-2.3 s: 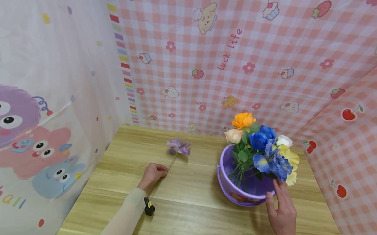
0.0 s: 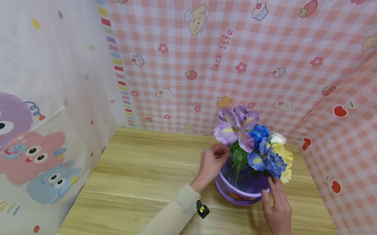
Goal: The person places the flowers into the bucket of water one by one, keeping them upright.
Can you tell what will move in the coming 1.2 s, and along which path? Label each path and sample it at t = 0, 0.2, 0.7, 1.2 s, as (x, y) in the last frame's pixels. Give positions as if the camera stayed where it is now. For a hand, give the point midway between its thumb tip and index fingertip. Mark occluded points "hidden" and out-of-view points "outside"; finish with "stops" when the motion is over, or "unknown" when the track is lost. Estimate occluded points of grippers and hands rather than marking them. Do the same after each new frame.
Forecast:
purple iris flower: (237, 129) (238, 131) (247, 133) (256, 137)

